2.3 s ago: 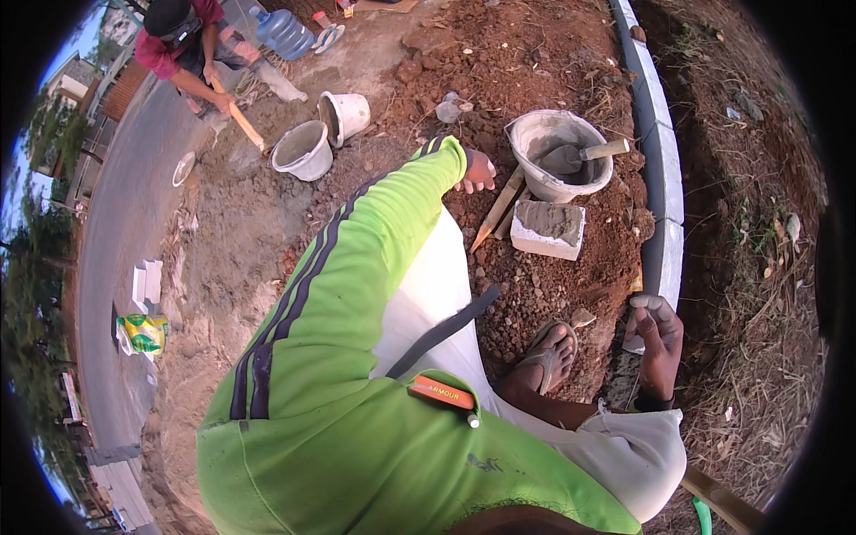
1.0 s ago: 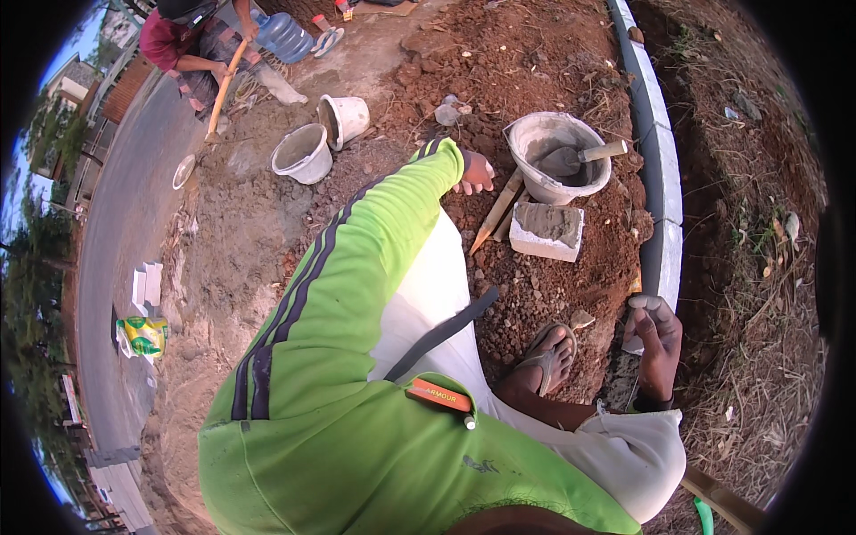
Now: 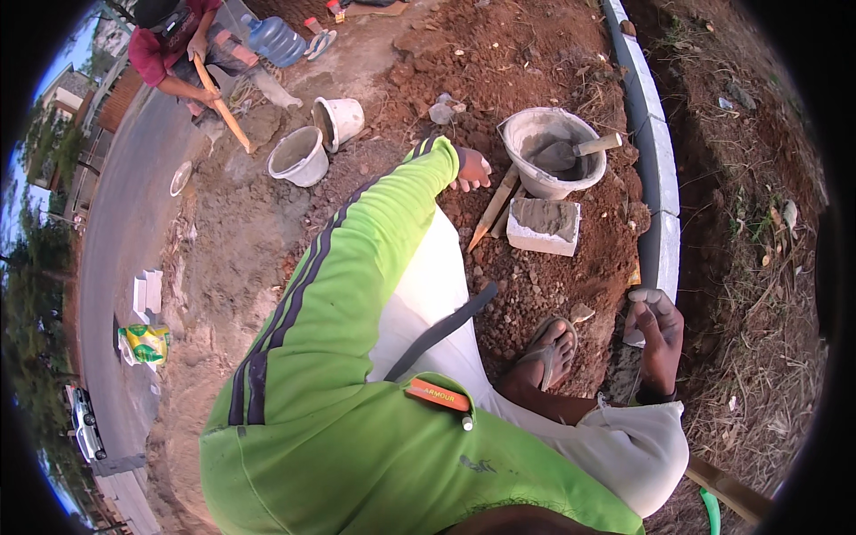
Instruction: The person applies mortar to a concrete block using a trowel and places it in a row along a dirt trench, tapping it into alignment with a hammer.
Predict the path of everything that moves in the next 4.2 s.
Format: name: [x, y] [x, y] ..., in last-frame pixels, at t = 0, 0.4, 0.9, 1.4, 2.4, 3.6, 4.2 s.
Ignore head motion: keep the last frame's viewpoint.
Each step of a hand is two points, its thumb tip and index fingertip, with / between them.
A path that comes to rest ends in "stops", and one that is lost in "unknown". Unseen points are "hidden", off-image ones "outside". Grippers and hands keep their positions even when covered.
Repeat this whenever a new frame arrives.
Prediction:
left hand: [488, 186]/[488, 173] [486, 186]/[486, 172] [487, 186]/[487, 173] [487, 186]/[487, 172] [483, 186]/[485, 173] [484, 173]/[484, 163] [472, 166]/[473, 161]
right hand: [640, 305]/[634, 300] [640, 305]/[634, 300] [640, 305]/[634, 300] [641, 304]/[635, 300] [637, 306]/[631, 301] [638, 306]/[631, 302] [627, 214]/[628, 204]

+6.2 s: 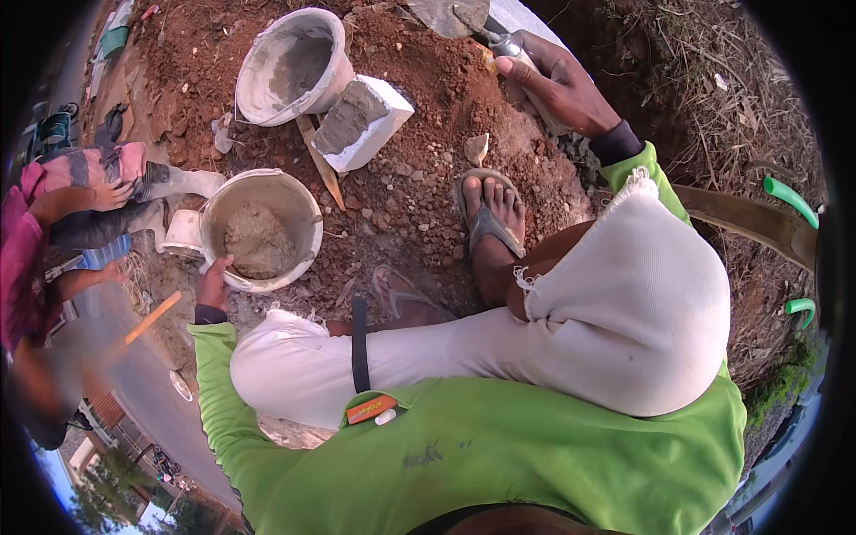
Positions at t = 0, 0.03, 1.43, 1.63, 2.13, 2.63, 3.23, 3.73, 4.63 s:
wooden-handled trowel: [479, 29] [478, 34] [459, 173] [473, 177] [639, 161] [605, 152] [471, 159] [536, 157] [532, 127]
white mortar bucket: [261, 230] [261, 234] [455, 129] [448, 129] [441, 129] [449, 131] [454, 143] [438, 132] [429, 121]
left hand: [226, 259]/[227, 255] [222, 262]/[223, 257] [418, 105]/[409, 126] [401, 105]/[393, 130] [399, 112]/[381, 119] [400, 105]/[401, 90] [412, 106]/[419, 102] [376, 103]/[387, 98] [374, 104]/[371, 83]
right hand: [497, 65]/[500, 70] [501, 70]/[500, 72] [470, 186]/[478, 176] [491, 189]/[491, 187] [628, 199]/[634, 197] [604, 204]/[614, 175] [487, 189]/[491, 178] [568, 184]/[564, 184] [574, 177]/[573, 169]

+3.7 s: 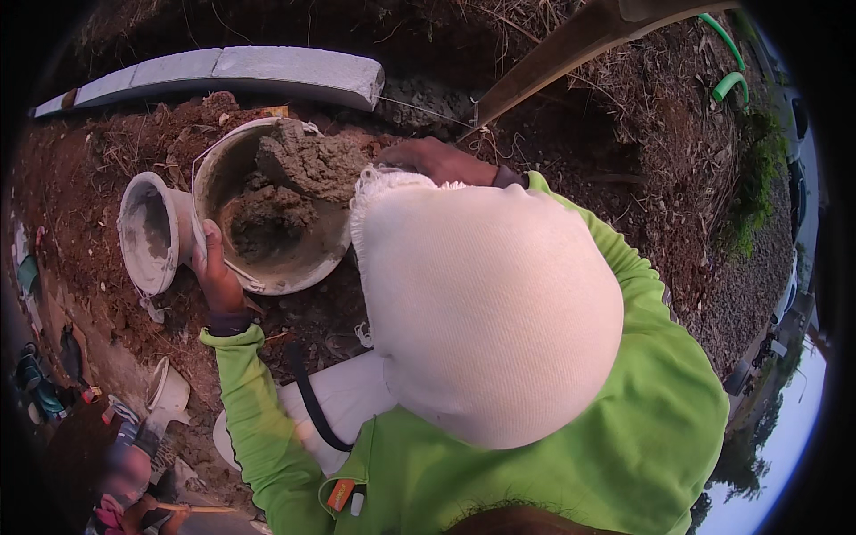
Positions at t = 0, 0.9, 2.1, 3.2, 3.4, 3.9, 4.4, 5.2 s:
wooden-handled trowel: [348, 169] [315, 152] [430, 80] [313, 202] [307, 234] [298, 214] [473, 96] hidden
left hand: [204, 226]/[216, 212] [203, 228]/[198, 210] [201, 232]/[218, 217] [229, 214]/[231, 194] [215, 216]/[220, 194] [200, 231]/[218, 219] [206, 226]/[224, 220] [206, 221]/[229, 211]
right hand: [385, 171]/[392, 169] [384, 161]/[381, 153] [446, 129]/[455, 99] [338, 216]/[343, 204] [322, 232]/[340, 224] [358, 204]/[354, 189] [486, 152]/[490, 127] [340, 207]/[339, 194]

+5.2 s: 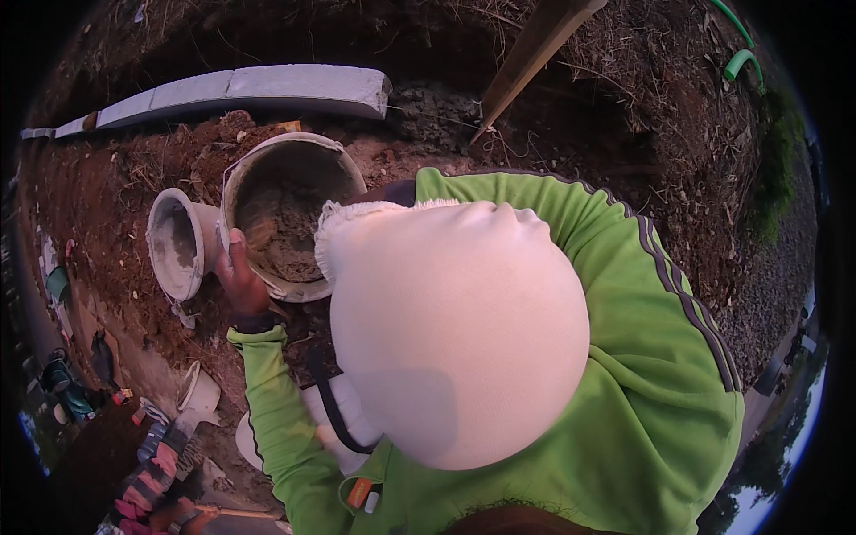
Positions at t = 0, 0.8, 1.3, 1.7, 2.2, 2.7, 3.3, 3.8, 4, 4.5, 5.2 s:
wooden-handled trowel: hidden [443, 103] [315, 177] [305, 155] [314, 249] [472, 117] [310, 232] [316, 222] [315, 240] [458, 106] [398, 77]
white mortar bucket: [292, 215] [298, 212] [291, 211] [300, 208] [290, 217] [291, 212] [285, 218] [289, 217] [289, 211] [289, 212] [174, 321]
left hand: [227, 232]/[249, 223] [231, 231]/[242, 218] [241, 222]/[249, 209] [258, 212]/[249, 187] [235, 227]/[240, 209] [236, 225]/[246, 214] [240, 226]/[241, 211] [239, 220]/[238, 201] [236, 219]/[242, 208] [255, 229]/[246, 217] [157, 384]/[154, 364]
right hand: [355, 215]/[354, 203] [459, 143]/[467, 117] [351, 207]/[339, 190] [338, 176]/[338, 166] [352, 234]/[342, 212] [487, 163]/[495, 139] [349, 230]/[339, 211] [344, 221]/[339, 209] [340, 228]/[332, 209] [465, 153]/[474, 128] [449, 124]/[460, 114]

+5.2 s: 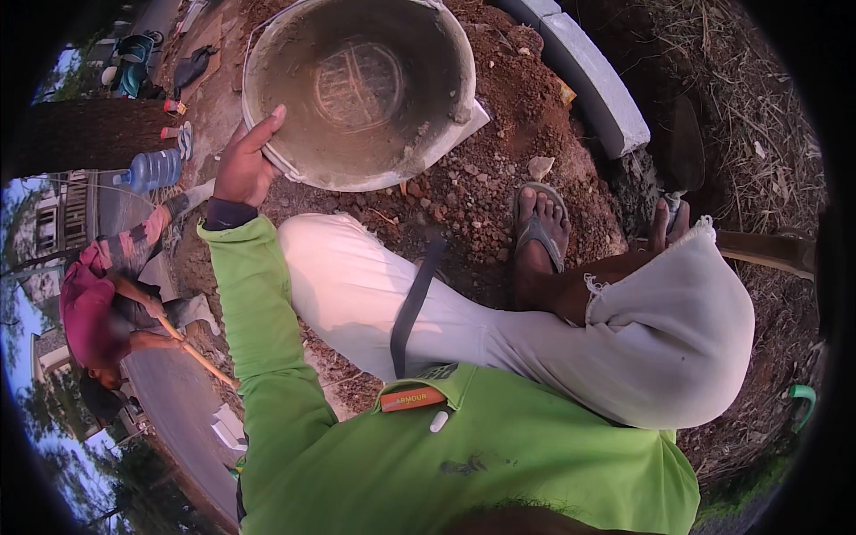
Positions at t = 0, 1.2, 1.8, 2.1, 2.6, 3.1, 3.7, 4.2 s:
wooden-handled trowel: [682, 167] [515, 187] [482, 210] stops
white concrete block with mortar on one end: [465, 126] [465, 126] [440, 132] [448, 134] [521, 95] [680, 186] [662, 200] [659, 202]
left hand: [279, 109]/[289, 95] [342, 180]/[342, 165] [433, 158]/[405, 116] [436, 125]/[424, 113] [465, 31]/[498, 93] [417, 105]/[432, 112] [438, 99]/[444, 97] [452, 97]/[458, 93]
right hand: [670, 224]/[677, 225] [544, 219]/[547, 207] [501, 191]/[508, 185] [501, 151]/[504, 127] [558, 133]/[575, 75] [675, 182]/[716, 160] [659, 197]/[688, 168] [654, 196]/[683, 163]

